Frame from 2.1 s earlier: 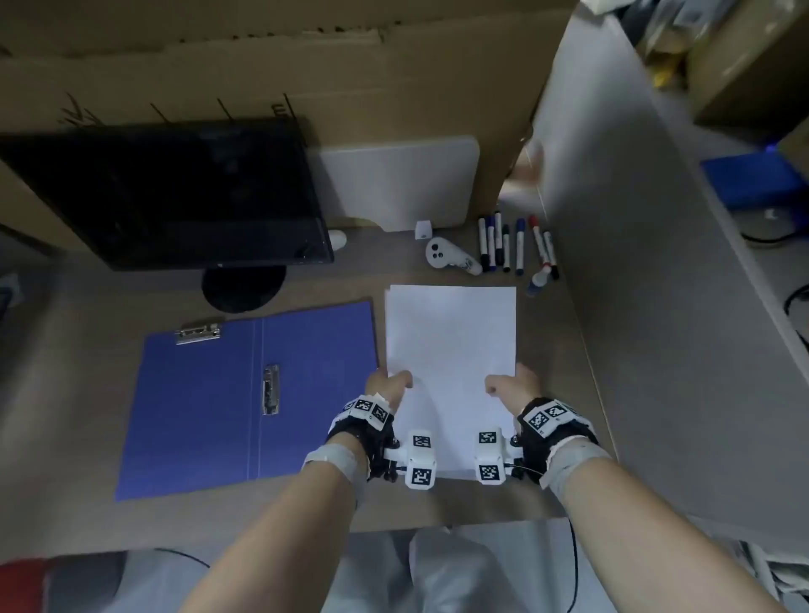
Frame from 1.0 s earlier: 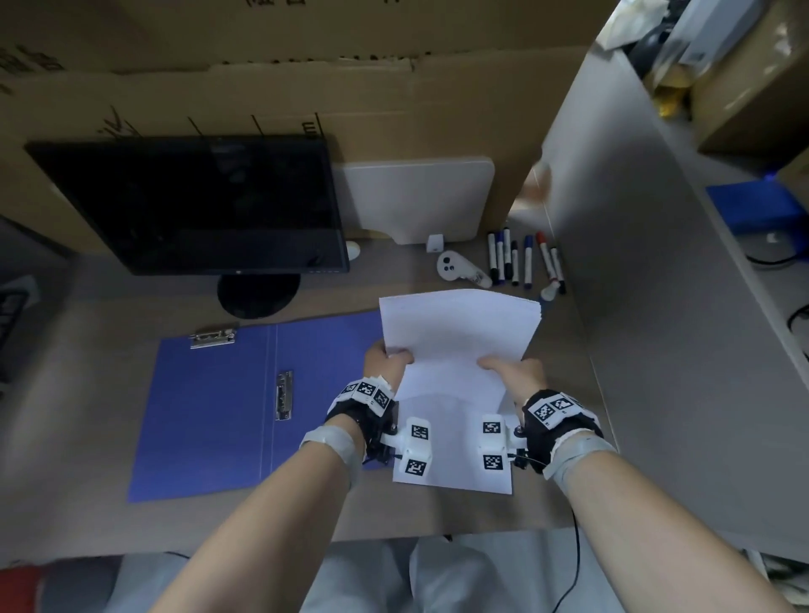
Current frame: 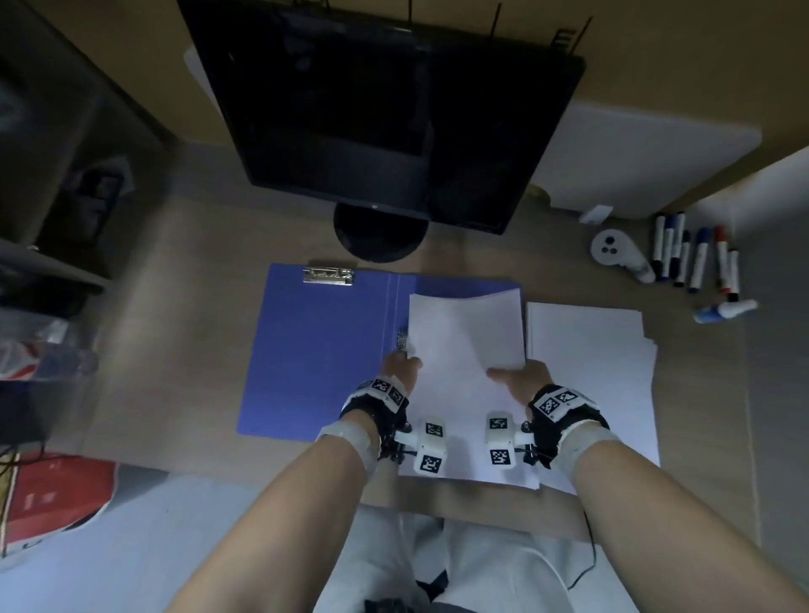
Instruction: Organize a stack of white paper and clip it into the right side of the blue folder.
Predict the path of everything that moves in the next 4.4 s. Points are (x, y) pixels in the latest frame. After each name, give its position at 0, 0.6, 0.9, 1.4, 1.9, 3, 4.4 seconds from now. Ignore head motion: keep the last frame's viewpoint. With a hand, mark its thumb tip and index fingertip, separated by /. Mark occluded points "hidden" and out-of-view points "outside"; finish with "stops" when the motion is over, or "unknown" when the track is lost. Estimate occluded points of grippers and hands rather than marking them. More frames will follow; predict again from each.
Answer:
first stack of white paper: (466, 386) (474, 371) (473, 372) (472, 372) (471, 371) (468, 364) (457, 362)
left hand: (414, 362)/(407, 363) (413, 379)/(393, 388) (414, 375)/(396, 390) (404, 383)/(388, 388) (392, 340)/(395, 363) (398, 336)/(394, 327) (399, 333)/(406, 334)
right hand: (488, 373)/(505, 373) (497, 362)/(510, 369) (498, 360)/(509, 364) (498, 361)/(510, 367) (493, 361)/(508, 365) (495, 351)/(514, 353) (480, 348)/(500, 358)

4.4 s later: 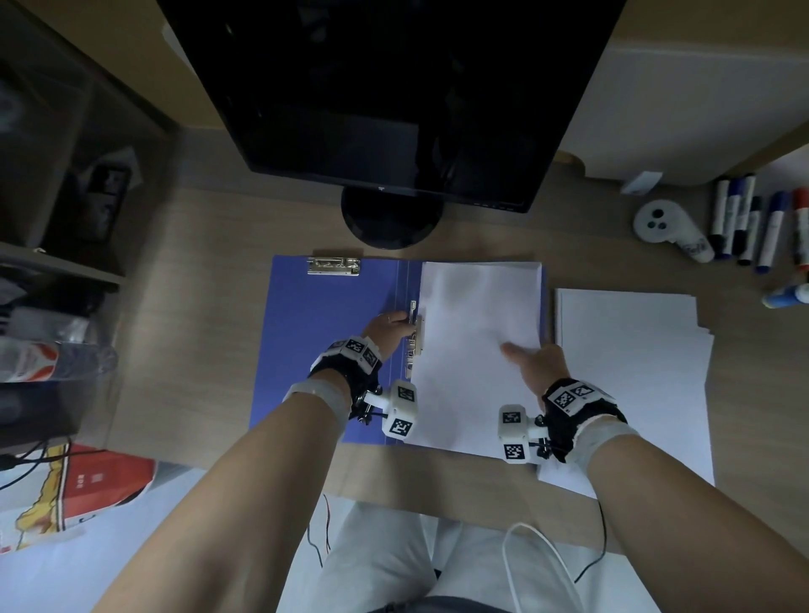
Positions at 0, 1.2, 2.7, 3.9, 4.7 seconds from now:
left hand: (411, 328)/(419, 329) (393, 359)/(391, 350) (333, 343)/(330, 322) (264, 330)/(276, 314) (275, 335)/(284, 300)
right hand: (502, 343)/(526, 351) (431, 341)/(445, 342) (405, 353)/(420, 350) (304, 296)/(309, 246) (328, 294)/(316, 249)

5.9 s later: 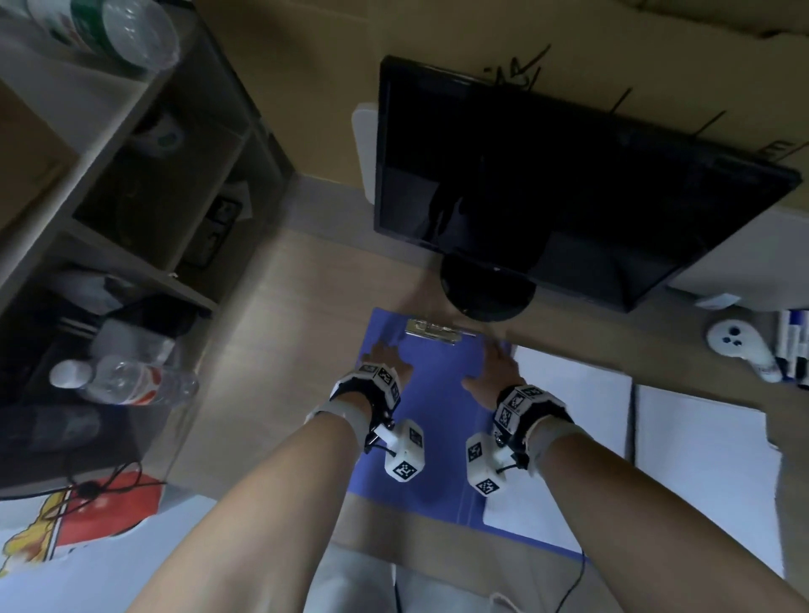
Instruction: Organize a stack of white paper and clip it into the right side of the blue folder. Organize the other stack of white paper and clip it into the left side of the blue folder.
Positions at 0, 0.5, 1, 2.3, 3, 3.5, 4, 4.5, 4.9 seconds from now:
second stack of white paper: (705, 480) (705, 480) (703, 514) (690, 512) (727, 507) (798, 427) (791, 436) outside outside
left hand: (400, 365)/(396, 358) (599, 424)/(595, 433) (715, 487)/(690, 479) (702, 499)/(639, 467) (737, 487)/(709, 474) (793, 447)/(794, 427) (785, 457)/(764, 422) outside outside/(794, 361)
right hand: (466, 377)/(488, 336) (664, 447)/(700, 432) (765, 525)/(767, 553) (754, 534)/(748, 540) (804, 545)/(800, 539) outside outside outside outside

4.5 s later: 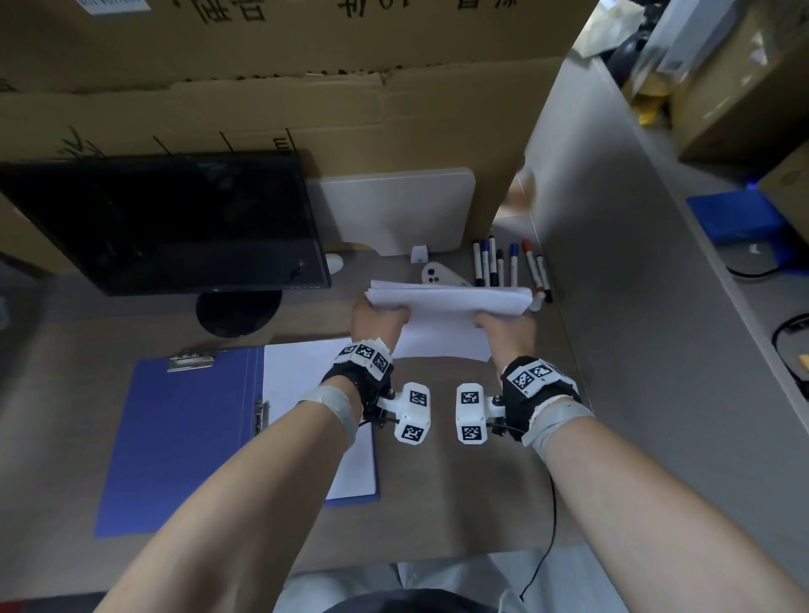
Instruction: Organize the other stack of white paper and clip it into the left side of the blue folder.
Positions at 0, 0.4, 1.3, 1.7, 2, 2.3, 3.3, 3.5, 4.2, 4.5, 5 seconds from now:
second stack of white paper: (446, 320) (449, 315) (443, 310) (375, 350) (270, 411) (192, 454) (132, 394) (154, 439) (180, 440) (168, 436) (174, 431)
left hand: (407, 315)/(396, 304) (406, 255)/(365, 274) (403, 319)/(399, 320) (342, 313)/(328, 321) (229, 381)/(223, 391) (155, 438)/(149, 441) (93, 398)/(98, 398) (114, 438)/(114, 442) (145, 440)/(140, 441) (133, 437)/(130, 438) (138, 429)/(136, 431)
right hand: (470, 320)/(483, 306) (501, 256)/(512, 277) (467, 328)/(474, 327) (409, 339)/(419, 338) (296, 373)/(317, 374) (217, 417)/(232, 411) (151, 394)/(176, 390) (176, 431)/(208, 429) (204, 420)/(225, 434) (199, 416)/(206, 432) (196, 412)/(209, 427)

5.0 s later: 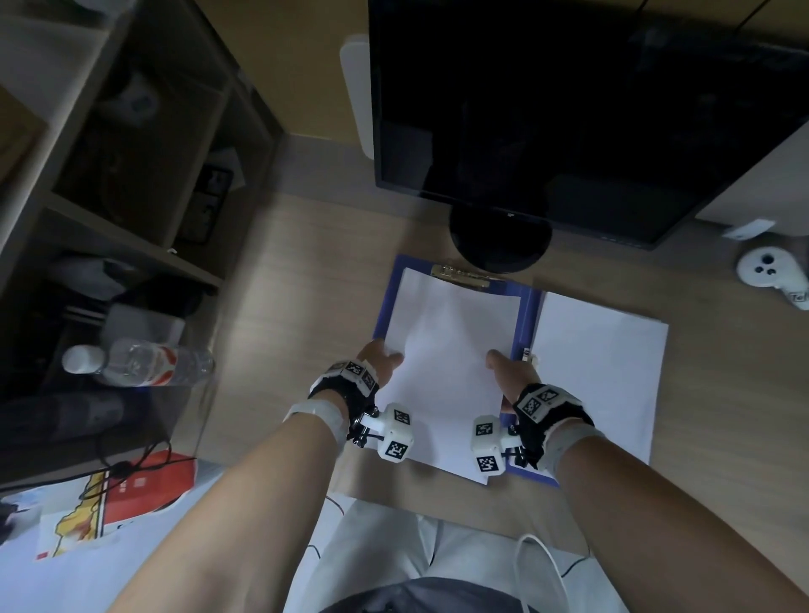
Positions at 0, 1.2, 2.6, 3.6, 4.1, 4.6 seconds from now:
left hand: (399, 353)/(382, 348) (388, 340)/(390, 339) (399, 335)/(414, 330) (413, 331)/(406, 297) (412, 331)/(408, 296) (412, 332)/(403, 301)
right hand: (485, 362)/(486, 379) (493, 356)/(499, 369) (501, 345)/(511, 338) (447, 305)/(460, 253) (443, 302)/(447, 258) (454, 303)/(460, 248)

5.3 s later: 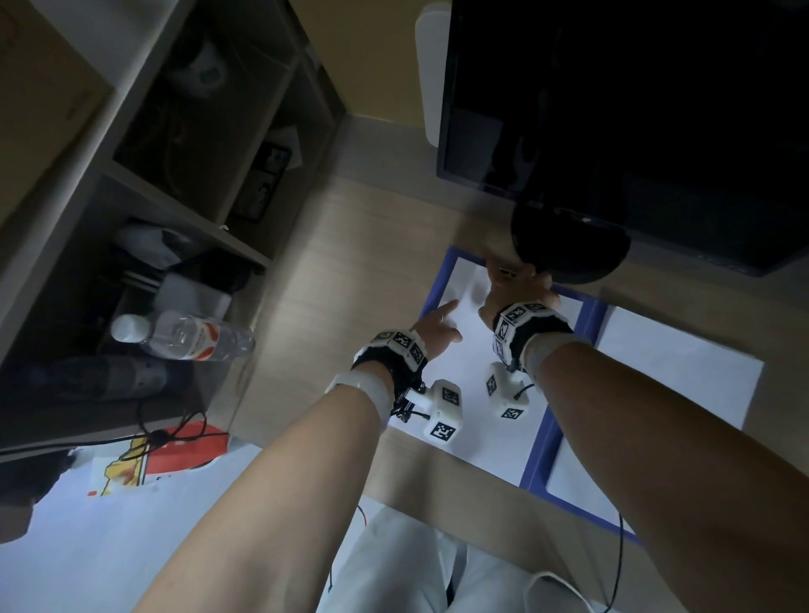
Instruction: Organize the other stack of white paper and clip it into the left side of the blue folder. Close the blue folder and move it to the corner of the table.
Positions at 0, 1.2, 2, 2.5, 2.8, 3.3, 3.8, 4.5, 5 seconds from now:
blue folder with metal clips: (566, 394) (573, 405) (671, 438) (661, 424) (650, 423) (577, 393) (415, 321) (377, 214) (372, 204)
left hand: (456, 337)/(455, 301) (446, 338)/(432, 354) (689, 400)/(698, 428) (659, 446)/(597, 422) (645, 440)/(591, 421) (570, 405)/(548, 394) (367, 354)/(352, 376) (319, 271)/(314, 272) (328, 253)/(321, 265)
right hand: (487, 305)/(491, 256) (493, 374)/(520, 347) (730, 406)/(706, 403) (773, 471)/(758, 463) (723, 462)/(727, 450) (657, 400)/(654, 415) (459, 332)/(484, 335) (423, 280)/(427, 285) (406, 289)/(401, 295)

